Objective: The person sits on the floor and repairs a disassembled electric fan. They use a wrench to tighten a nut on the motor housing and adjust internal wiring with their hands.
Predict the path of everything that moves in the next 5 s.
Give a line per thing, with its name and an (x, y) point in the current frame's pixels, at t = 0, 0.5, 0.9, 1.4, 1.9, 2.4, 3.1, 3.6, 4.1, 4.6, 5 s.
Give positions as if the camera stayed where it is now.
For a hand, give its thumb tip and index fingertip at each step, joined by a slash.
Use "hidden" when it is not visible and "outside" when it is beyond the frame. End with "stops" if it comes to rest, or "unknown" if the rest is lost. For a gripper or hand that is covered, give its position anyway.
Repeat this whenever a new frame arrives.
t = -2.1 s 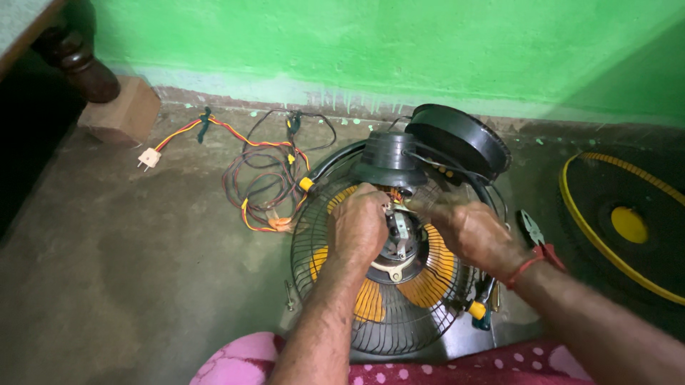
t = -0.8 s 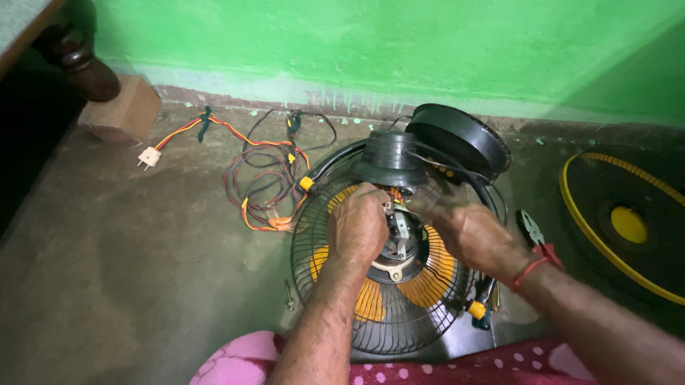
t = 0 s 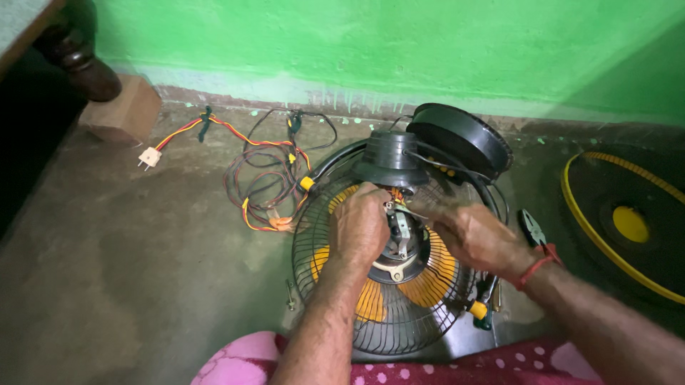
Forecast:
silver ring wrench: (417, 215) (416, 215) (416, 224) (418, 213) (415, 209) (413, 219) (414, 210) (414, 226) (441, 244) (447, 278) (447, 277)
left hand: (377, 207)/(390, 199) (379, 205)/(390, 200) (378, 208)/(389, 201) (380, 206)/(388, 195) (374, 210)/(386, 196) (375, 208)/(386, 197) (376, 207)/(387, 197) (375, 209)/(387, 198) (377, 207)/(387, 201) (385, 231)/(384, 224) (422, 306)/(421, 293)
right hand: (435, 227)/(411, 202) (443, 218)/(410, 195) (430, 239)/(407, 201) (440, 227)/(413, 197) (444, 216)/(406, 196) (436, 238)/(409, 201) (443, 217)/(413, 194) (437, 249)/(411, 208) (441, 251)/(440, 232) (451, 266)/(447, 265) (456, 267)/(444, 267)

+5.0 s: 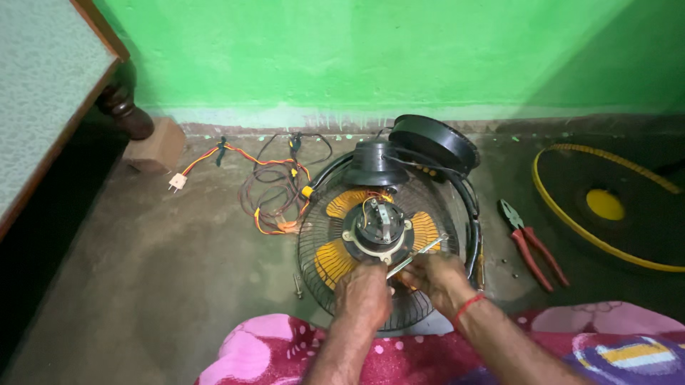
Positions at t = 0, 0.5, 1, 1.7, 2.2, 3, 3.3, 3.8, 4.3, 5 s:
silver ring wrench: (407, 262) (396, 262) (381, 253) stops
left hand: (383, 288)/(383, 277) (364, 279)/(372, 272) (352, 274)/(363, 261) (363, 289)/(328, 253) (361, 289)/(327, 254) (370, 302)/(332, 255) (374, 300)/(330, 252) (376, 308)/(333, 252) (378, 308)/(342, 252) (374, 305)/(342, 254)
right hand: (419, 254)/(410, 257) (416, 261)/(408, 261) (410, 268)/(405, 268) (406, 304)/(411, 263) (407, 305)/(411, 262) (405, 302)/(410, 260) (406, 303)/(410, 260) (408, 299)/(411, 257) (406, 294)/(408, 253) (405, 292)/(408, 251)

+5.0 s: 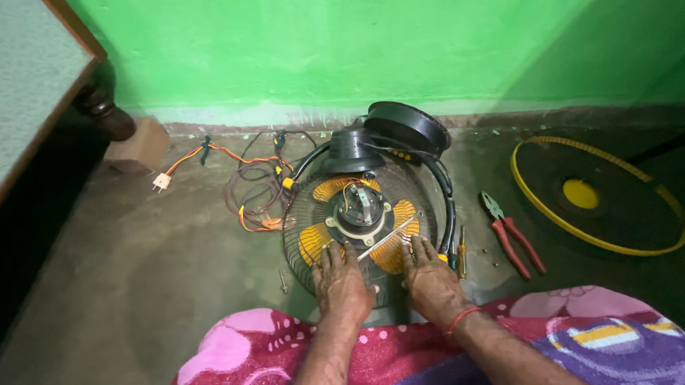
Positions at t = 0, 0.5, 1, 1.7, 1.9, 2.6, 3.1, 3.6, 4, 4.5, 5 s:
left hand: (374, 291)/(344, 242) (374, 290)/(343, 241) (378, 287)/(348, 241) (424, 279)/(421, 239) (460, 281)/(453, 246) (466, 274)/(460, 242) (464, 274)/(460, 243) (465, 274)/(459, 243) (453, 273)/(447, 245) (409, 257)/(404, 234) (386, 252)/(391, 240)
right hand: (405, 281)/(408, 241) (406, 280)/(409, 241) (406, 279)/(409, 240) (455, 244)/(455, 237) (498, 248)/(496, 239) (492, 249)/(493, 247) (497, 247)/(496, 246) (491, 248)/(491, 246) (483, 240)/(490, 236) (429, 239)/(427, 239) (392, 246)/(390, 247)

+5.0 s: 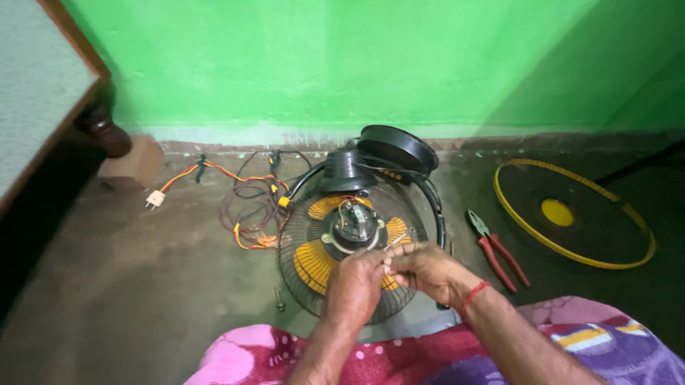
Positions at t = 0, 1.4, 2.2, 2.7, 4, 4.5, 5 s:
left hand: (385, 268)/(389, 256) (364, 238)/(366, 236) (358, 246)/(367, 237) (370, 256)/(375, 242) (372, 255)/(376, 243) (373, 253)/(378, 240) (372, 259)/(378, 236)
right hand: (389, 262)/(386, 262) (398, 226)/(395, 227) (386, 207)/(383, 200) stops

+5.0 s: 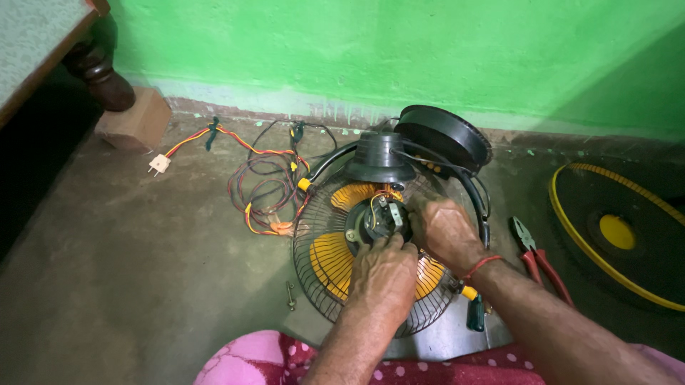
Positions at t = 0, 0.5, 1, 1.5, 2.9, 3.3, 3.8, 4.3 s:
left hand: (399, 276)/(408, 248) (401, 272)/(408, 254) (400, 272)/(408, 250) (401, 270)/(408, 252) (400, 269)/(408, 252) stops

